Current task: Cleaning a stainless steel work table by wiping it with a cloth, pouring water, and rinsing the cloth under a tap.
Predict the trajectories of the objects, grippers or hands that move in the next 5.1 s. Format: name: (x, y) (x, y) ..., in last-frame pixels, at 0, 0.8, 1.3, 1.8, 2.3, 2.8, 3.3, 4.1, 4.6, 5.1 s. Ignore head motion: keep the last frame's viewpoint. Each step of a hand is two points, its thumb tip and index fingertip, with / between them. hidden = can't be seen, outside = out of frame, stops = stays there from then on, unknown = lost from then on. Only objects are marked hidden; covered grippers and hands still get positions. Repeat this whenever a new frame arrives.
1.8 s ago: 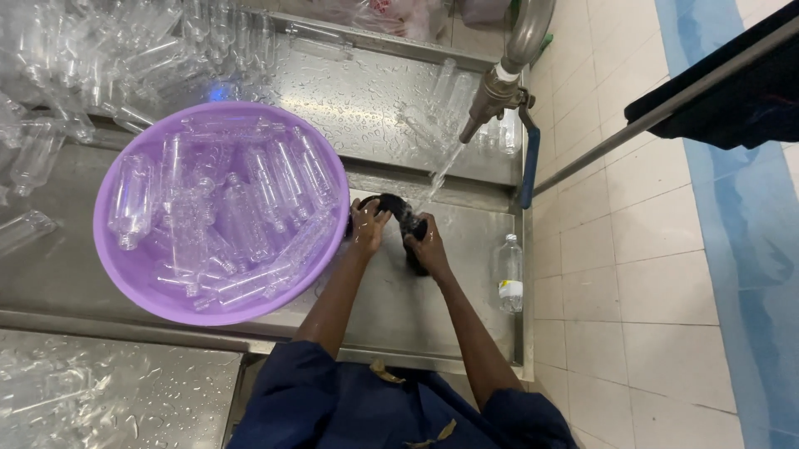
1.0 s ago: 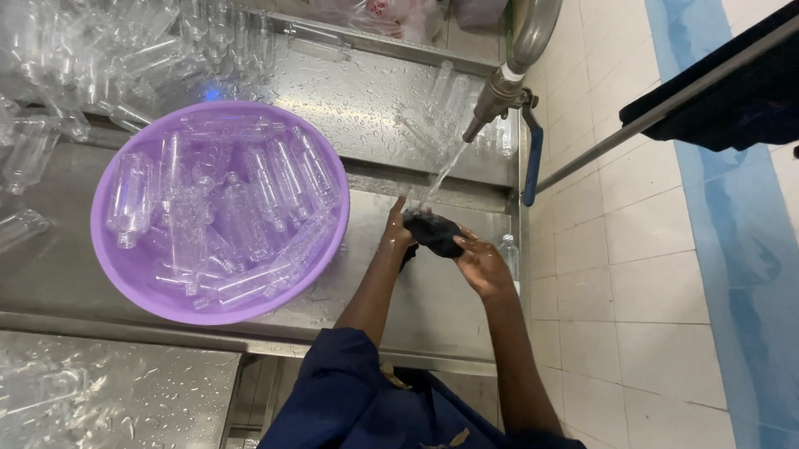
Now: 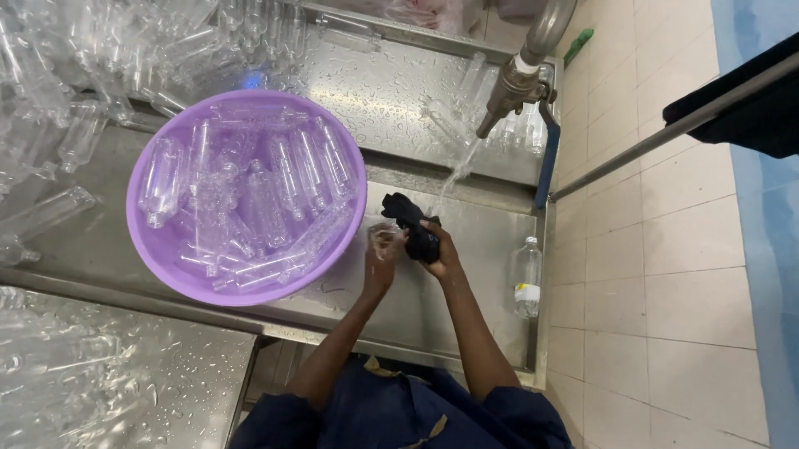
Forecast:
black cloth with logo: (415, 229) (428, 249) (407, 246) (421, 222) (414, 227) (408, 223) (427, 201) (419, 219) (419, 209) (434, 209)
left hand: (407, 235)/(395, 224) (426, 196)/(425, 217) (412, 217)/(400, 221) (413, 186)/(392, 190) (424, 222)/(406, 205) (439, 221)/(436, 215) (419, 197)/(407, 204) (467, 235)/(464, 216) (413, 193)/(425, 201) (412, 172)/(411, 177)
right hand: (422, 217)/(411, 220) (416, 247)/(412, 253) (398, 265)/(406, 265) (404, 223)/(414, 232) (420, 188)/(425, 199) (463, 197)/(445, 201) (432, 202)/(436, 190) (458, 216)/(440, 220) (406, 215)/(423, 218) (447, 208)/(439, 202)

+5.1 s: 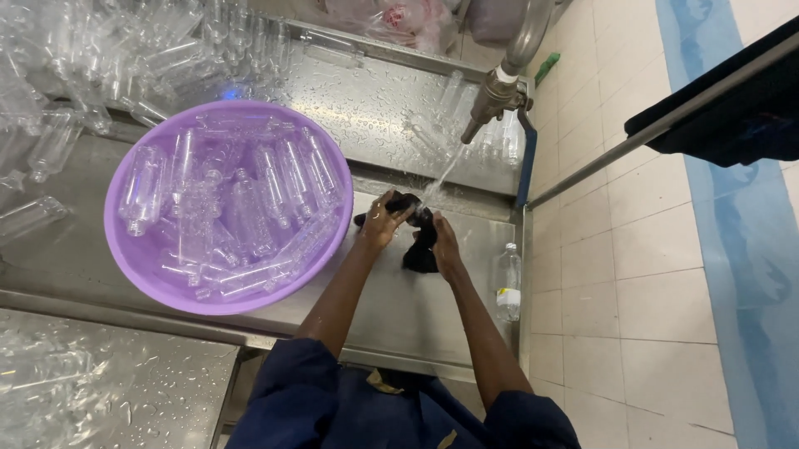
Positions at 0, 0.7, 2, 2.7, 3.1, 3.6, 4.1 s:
black cloth with logo: (415, 224) (421, 233) (405, 246) (396, 265) (383, 268) (387, 265) (395, 290)
left hand: (392, 189)/(391, 194) (402, 198)/(410, 214) (373, 229)/(398, 230) (402, 227)/(400, 230) (388, 244)/(374, 244) (357, 233)/(388, 236) (384, 233)/(389, 248)
right hand: (427, 223)/(419, 217) (444, 230)/(445, 221) (415, 232)/(399, 236) (378, 276)/(384, 278) (368, 286)/(377, 287) (388, 276)/(375, 286) (413, 288)/(388, 305)

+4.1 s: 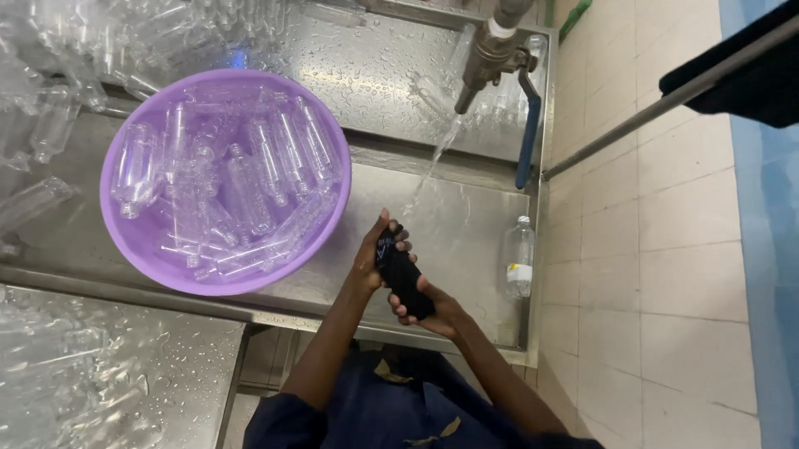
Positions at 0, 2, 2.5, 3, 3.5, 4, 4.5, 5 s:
black cloth with logo: (401, 272) (406, 332) outside outside outside outside outside outside
left hand: (389, 212)/(395, 228) (430, 279)/(423, 294) outside outside outside outside outside outside
right hand: (418, 270)/(393, 287) (548, 231)/(542, 184) outside outside unknown

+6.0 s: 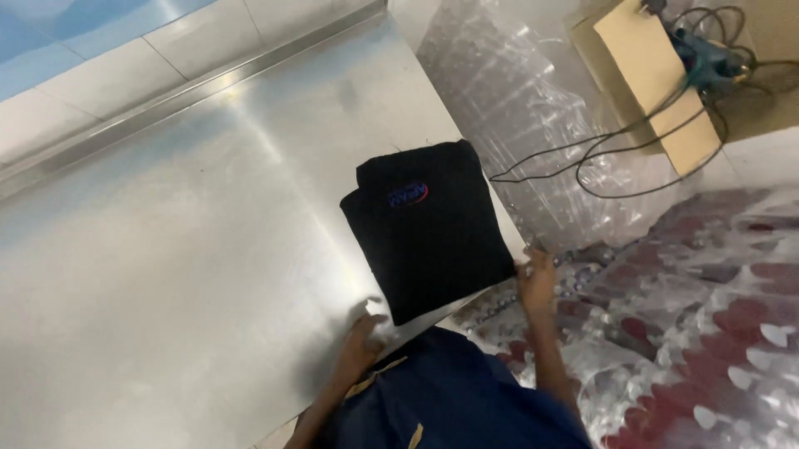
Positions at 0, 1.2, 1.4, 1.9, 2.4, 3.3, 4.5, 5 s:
black cloth with logo: (428, 232) (227, 238) (290, 267) (434, 173) (323, 331) (327, 249) (243, 289) outside
left hand: (387, 337)/(385, 310) (275, 265)/(239, 275) (340, 278)/(307, 301) (455, 186)/(420, 169) (325, 355)/(295, 342) (338, 279)/(297, 258) (280, 326)/(241, 305) outside
right hand: (516, 261)/(522, 247) (190, 266)/(162, 233) (271, 262)/(251, 252) (450, 184)/(449, 152) (322, 339)/(338, 302) (326, 191)/(352, 170) (230, 286)/(230, 253) outside/(143, 432)

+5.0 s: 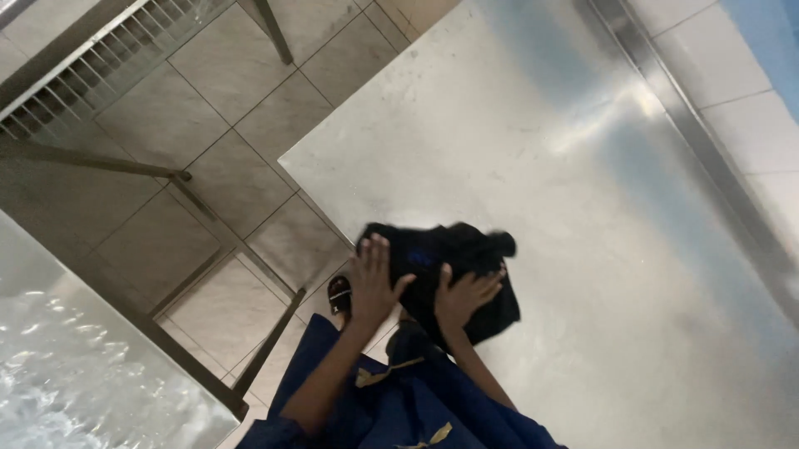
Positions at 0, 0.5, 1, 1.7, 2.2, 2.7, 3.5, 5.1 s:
black cloth with logo: (439, 277) (387, 190) (520, 128) (462, 72) (332, 163) (370, 217) (343, 106) hidden
left hand: (417, 280)/(387, 241) (382, 136)/(351, 97) (518, 77)/(497, 39) (452, 32)/(431, 26) (299, 145)/(286, 152) (347, 239)/(370, 252) (226, 55)/(235, 38) unknown
right hand: (444, 266)/(471, 272) (418, 148)/(454, 151) (557, 75)/(591, 79) outside (290, 104)/(311, 119) (333, 202)/(328, 173) (315, 60)/(319, 60) unknown

